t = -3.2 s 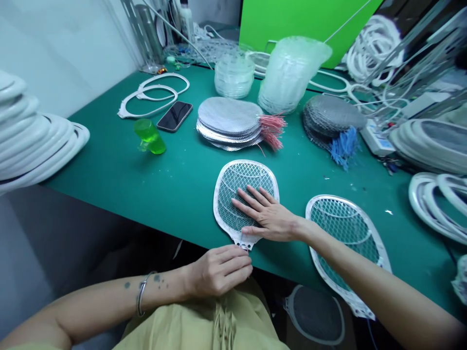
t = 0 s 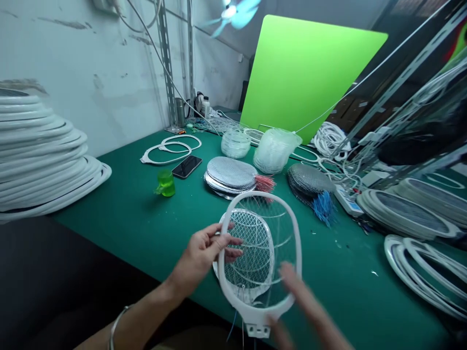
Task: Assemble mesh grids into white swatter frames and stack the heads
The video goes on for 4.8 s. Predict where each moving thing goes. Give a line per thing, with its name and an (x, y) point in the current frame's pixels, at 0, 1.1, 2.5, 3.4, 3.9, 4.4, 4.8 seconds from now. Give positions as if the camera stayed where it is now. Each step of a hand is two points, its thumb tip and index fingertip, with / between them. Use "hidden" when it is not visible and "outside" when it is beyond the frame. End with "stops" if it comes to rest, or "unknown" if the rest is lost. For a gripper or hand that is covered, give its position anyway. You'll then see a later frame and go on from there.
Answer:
white swatter half with ribbed mesh: (260, 253) (244, 247) stops
green squeeze bottle: (166, 184) (166, 184) (166, 184) (166, 184) (166, 184) (185, 201) (221, 257)
left hand: (235, 233)/(236, 226) (220, 225)/(219, 231) (218, 231)/(214, 232) (227, 275)/(231, 223) (223, 273)/(231, 223) (200, 214)/(192, 190) (234, 281)/(242, 249)
right hand: (281, 289)/(300, 248) (276, 249)/(276, 248) (273, 253)/(275, 244) (253, 284)/(266, 237) (245, 288)/(252, 233) stops

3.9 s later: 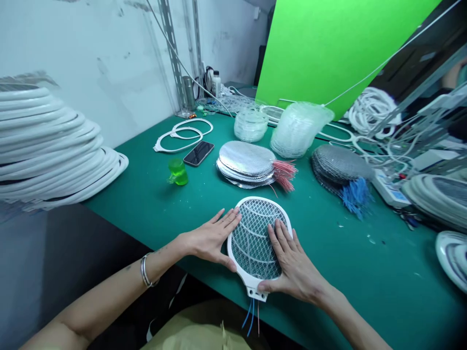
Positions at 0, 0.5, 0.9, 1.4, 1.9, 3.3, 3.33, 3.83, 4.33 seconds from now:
green squeeze bottle: (177, 172) (197, 192) (234, 251) (230, 220) (256, 188) (303, 256) (301, 257) (278, 282) (242, 273)
left hand: (237, 266)/(245, 215) (211, 206)/(203, 182) (248, 279)/(257, 247) (239, 231)/(240, 204) (267, 199)/(269, 174) (317, 286)/(330, 251) (318, 287)/(328, 247) (283, 316)/(305, 285) (253, 301)/(264, 269)
right hand: (260, 280)/(269, 226) (258, 281)/(268, 226) (257, 282)/(268, 226) (259, 282)/(267, 226) (260, 286)/(268, 226) (286, 247)/(279, 219) (286, 246)/(279, 219) (280, 259)/(279, 218) (279, 259)/(280, 217)

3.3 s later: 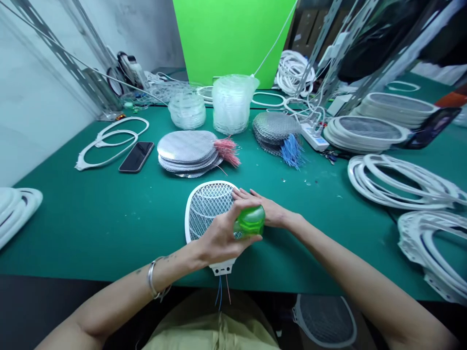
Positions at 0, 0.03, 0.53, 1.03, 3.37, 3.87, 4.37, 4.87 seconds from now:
green squeeze bottle: (250, 220) (248, 221) (233, 252) (203, 260) (140, 199) stops
white swatter frame: (107, 149) (107, 149) (107, 149) (107, 149) (107, 149) (95, 136) (71, 92) (227, 222)
white swatter frame: (123, 131) (123, 131) (123, 131) (123, 131) (123, 131) (123, 131) (83, 101) (232, 223)
left hand: (258, 240)/(258, 207) (258, 241)/(255, 205) (234, 279)/(240, 246) (211, 279)/(209, 248) outside (114, 143)/(110, 138) (76, 103)/(74, 105) (233, 262)/(246, 241)
right hand: (239, 217)/(231, 195) (239, 216)/(231, 195) (237, 230)/(231, 193) (236, 230)/(231, 192) unknown

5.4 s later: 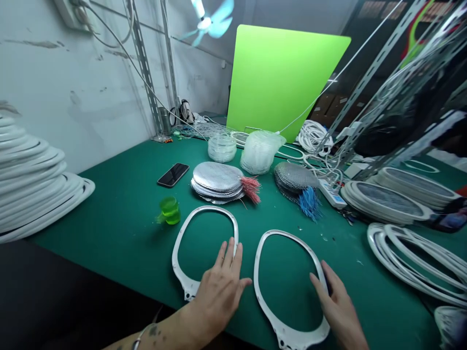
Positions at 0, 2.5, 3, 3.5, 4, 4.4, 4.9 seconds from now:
white swatter frame: (292, 286) (273, 264) stops
wire mesh grid with blue lead: hidden (312, 160) (283, 224) (278, 270) (277, 266) (277, 263) (279, 262)
left hand: (243, 269)/(243, 241) (261, 213)/(262, 206) (269, 228)/(262, 221) (246, 242)/(241, 239) (240, 240)/(238, 240) (255, 254)/(259, 251) (262, 264)/(266, 245)
right hand: (313, 268)/(323, 261) (330, 155)/(329, 159) (314, 250)/(291, 240) (278, 296)/(281, 281) (277, 288)/(280, 280) (277, 284)/(277, 284) (287, 295)/(275, 291)

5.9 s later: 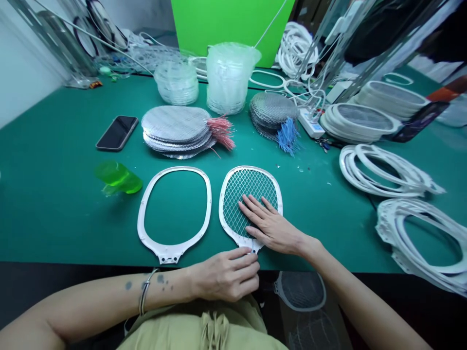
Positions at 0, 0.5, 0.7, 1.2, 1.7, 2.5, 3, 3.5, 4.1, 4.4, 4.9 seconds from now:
clear ribbed plastic spacer: hidden hidden hidden hidden hidden hidden (223, 51) (232, 2) (255, 202) (256, 205) (253, 206)
left hand: (255, 282)/(256, 279) (249, 275)/(252, 274) (257, 279)/(261, 278) (248, 272)/(260, 274) (253, 280)/(260, 286) (236, 223)/(240, 196) unknown
right hand: (247, 228)/(239, 204) (247, 233)/(236, 209) (247, 233)/(237, 208) (250, 245)/(236, 214) (249, 245)/(236, 213) (249, 220)/(239, 203) (229, 48)/(238, 46) (241, 25)/(255, 32) (268, 227)/(271, 237) (269, 225)/(269, 235) (267, 224)/(266, 234)

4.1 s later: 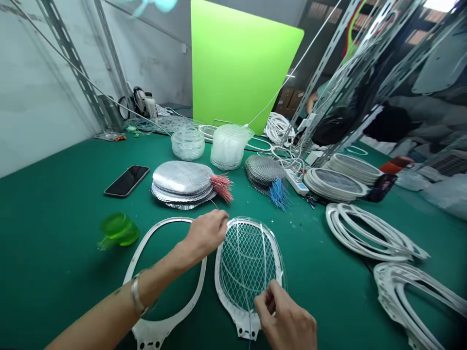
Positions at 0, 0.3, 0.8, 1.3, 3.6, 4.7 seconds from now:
left hand: (226, 221)/(228, 221) (245, 218)/(246, 221) (246, 219)/(246, 223) (247, 219)/(247, 223) (247, 228)/(247, 228) (230, 309)/(243, 314)

